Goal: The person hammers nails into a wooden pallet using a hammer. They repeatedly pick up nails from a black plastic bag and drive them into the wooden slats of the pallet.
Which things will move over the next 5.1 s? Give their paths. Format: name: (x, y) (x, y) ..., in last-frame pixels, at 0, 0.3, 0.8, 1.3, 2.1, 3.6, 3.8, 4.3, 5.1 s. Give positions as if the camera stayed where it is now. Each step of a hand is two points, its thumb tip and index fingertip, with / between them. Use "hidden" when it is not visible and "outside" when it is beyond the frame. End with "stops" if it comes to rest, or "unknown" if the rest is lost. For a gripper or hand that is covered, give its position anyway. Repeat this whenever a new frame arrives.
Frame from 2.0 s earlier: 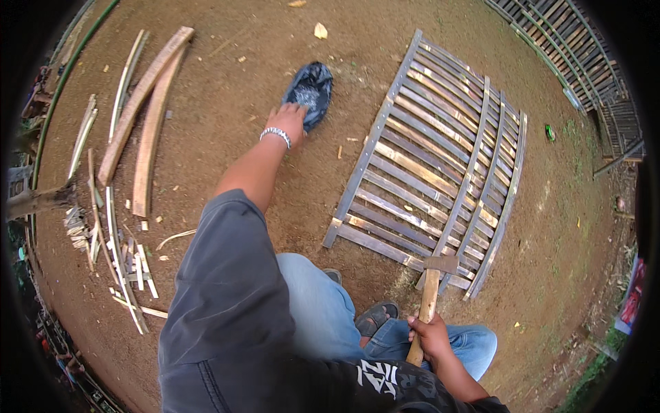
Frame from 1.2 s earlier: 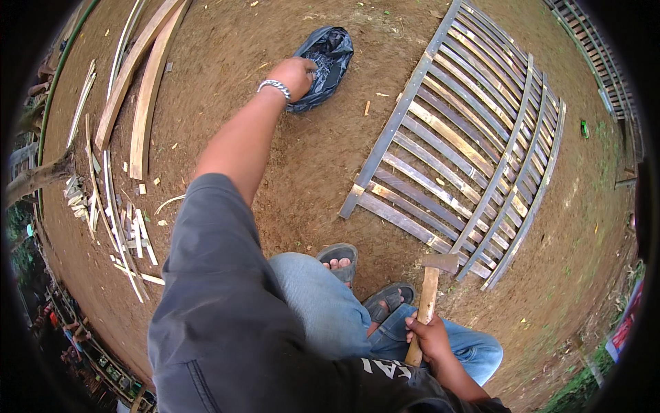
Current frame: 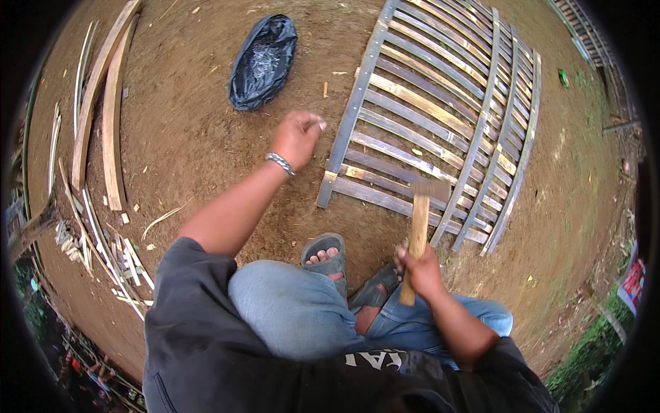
wooden-handled hatchet-style hammer: (419, 229) (419, 182) (415, 205) (402, 181) (402, 148) stops
small metal nail: (322, 126) (343, 142) (340, 141) (325, 150) (333, 131) (343, 131) stops
left hand: (320, 124)/(315, 119) (342, 142)/(337, 140) (339, 141)/(334, 139) (326, 150)/(324, 143) (331, 134)/(328, 130) (343, 135)/(341, 130) (344, 136)/(343, 130) (345, 136)/(344, 131) (345, 135)/(343, 135)
right hand: (398, 250)/(404, 245) (397, 197)/(402, 194) (394, 226)/(399, 222) (384, 202)/(388, 199) (382, 160)/(387, 155) (384, 168)/(388, 163) stops

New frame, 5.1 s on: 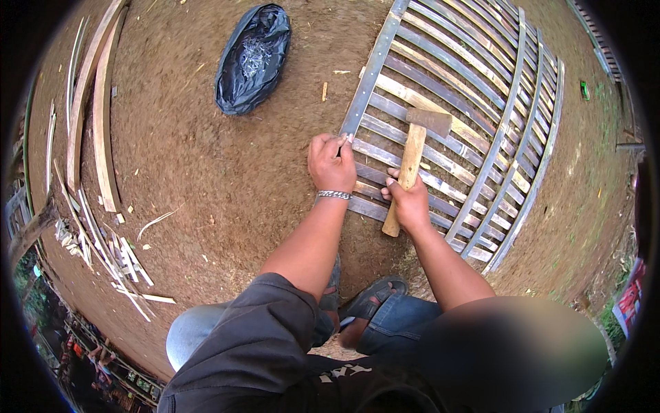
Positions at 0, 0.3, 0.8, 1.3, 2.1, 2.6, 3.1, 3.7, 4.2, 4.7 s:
wooden-handled hatchet-style hammer: (411, 159) (412, 158) (408, 157) (386, 166) (388, 157) (387, 159) (382, 164) (384, 118) (373, 79) (383, 160)
left hand: (346, 142)/(343, 142) (346, 142)/(342, 142) (348, 143)/(342, 145) (348, 143)/(344, 144) (350, 143)/(345, 143) (352, 144)/(348, 145) (349, 143)/(345, 143) (342, 147)/(339, 139) (342, 166)/(345, 152) (343, 165)/(345, 148)
right hand: (388, 179)/(394, 172) (388, 179)/(393, 172) (387, 179)/(393, 174) (396, 197)/(399, 174) (403, 188)/(400, 160) (403, 187)/(401, 160) (401, 190)/(398, 164) (380, 151)/(395, 122) (358, 121)/(385, 86) (401, 192)/(400, 166)

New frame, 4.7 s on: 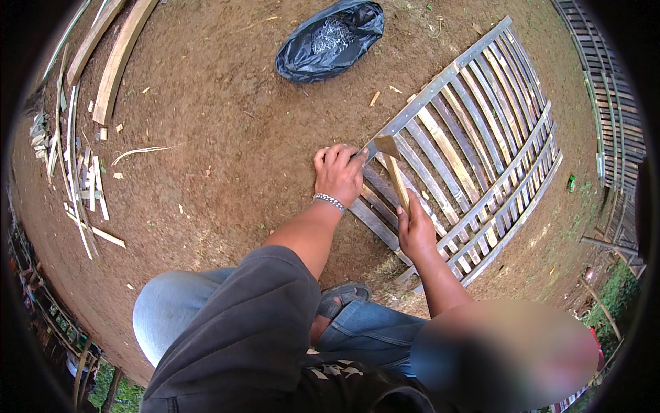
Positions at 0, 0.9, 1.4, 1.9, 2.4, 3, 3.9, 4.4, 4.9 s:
wooden-handled hatchet-style hammer: (396, 178) (403, 182) (415, 190) (401, 176) (400, 177) (418, 169) (469, 246) (469, 248) (462, 261)
left hand: (357, 168)/(366, 154) (358, 167)/(365, 156) (357, 167)/(365, 155) (357, 166)/(364, 154) (356, 167)/(364, 156) (355, 164)/(364, 155) (367, 140)/(364, 134) (368, 137)/(363, 131) (318, 40)/(316, 34)
right hand: (401, 210)/(409, 188) (401, 209)/(410, 187) (402, 211)/(412, 191) (406, 207)/(412, 182) (411, 206)/(412, 181) (417, 202)/(425, 180) (449, 269)/(455, 260) (449, 270)/(456, 258) (441, 280)/(450, 269)

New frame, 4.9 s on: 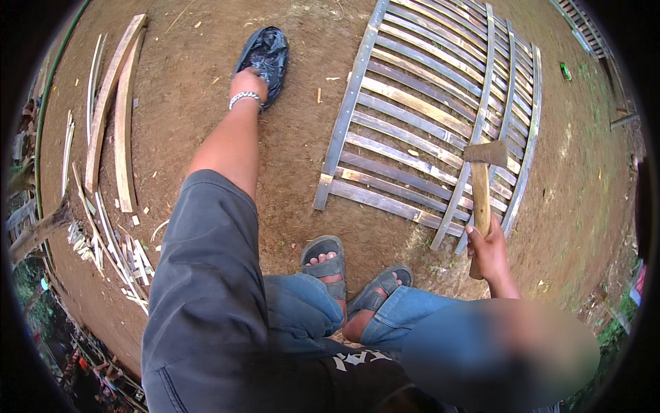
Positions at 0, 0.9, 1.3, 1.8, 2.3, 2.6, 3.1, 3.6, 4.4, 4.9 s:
wooden-handled hatchet-style hammer: (482, 198) (577, 205) (506, 127) (387, 146) (391, 142) stops
small metal nail: hidden hidden (291, 95) (327, 158) (322, 146) (328, 148) (332, 149) (330, 147) (334, 146) (337, 146)
left hand: (260, 77)/(257, 74) (243, 59)/(242, 58) (294, 96)/(290, 98) (328, 160)/(321, 159) (322, 148)/(318, 148) (329, 149)/(325, 150) (331, 151)/(328, 152) (331, 148)/(326, 149) (333, 147)/(330, 146) (337, 151)/(334, 150)
right hand: (468, 227)/(475, 213) (555, 232)/(563, 219) (494, 166)/(502, 146) (400, 177)/(402, 151) (400, 175)/(407, 152) stops

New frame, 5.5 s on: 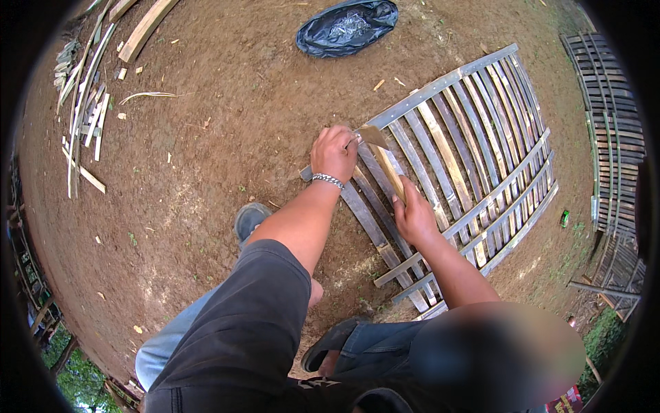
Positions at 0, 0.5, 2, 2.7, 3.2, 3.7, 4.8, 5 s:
wooden-handled hatchet-style hammer: (389, 169) (394, 164) (396, 152) (395, 155) (385, 161) (398, 153) (382, 169) (382, 171)
left hand: (353, 141)/(352, 139) (353, 139)/(352, 138) (351, 141)/(352, 139) (332, 162)/(337, 146) (337, 165)/(335, 158) (334, 165)/(336, 156) (330, 156)/(336, 140) (331, 154)/(331, 132)
right hand: (397, 198)/(401, 174) (400, 194)/(404, 168) (398, 185)/(405, 164) (396, 190)/(404, 166) (398, 190)/(403, 166) (401, 189)/(408, 166) (374, 208)/(391, 181) (374, 208)/(392, 182)

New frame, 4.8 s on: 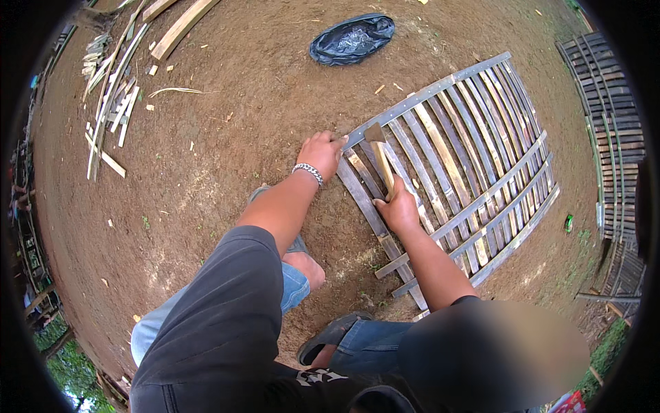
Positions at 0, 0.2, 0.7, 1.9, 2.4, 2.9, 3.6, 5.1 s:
wooden-handled hatchet-style hammer: (384, 165) (384, 168) (387, 167) (414, 88) (415, 90) (410, 94) (409, 91) (413, 89)
small metal nail: hidden hidden hidden hidden hidden hidden (346, 29) (346, 145)
left hand: (336, 152)/(342, 138) (337, 151)/(338, 131) (338, 151)/(341, 135) (339, 157)/(339, 134) (306, 71)/(296, 53) (354, 49)/(350, 49) (341, 31)/(338, 35) (344, 149)/(341, 146)
right hand: (377, 202)/(392, 176) (377, 202)/(393, 178) (378, 199)/(393, 179) (389, 111)/(418, 100) (391, 116)/(418, 107) (387, 117)/(412, 108) (386, 114)/(410, 106) (390, 110)/(416, 101)

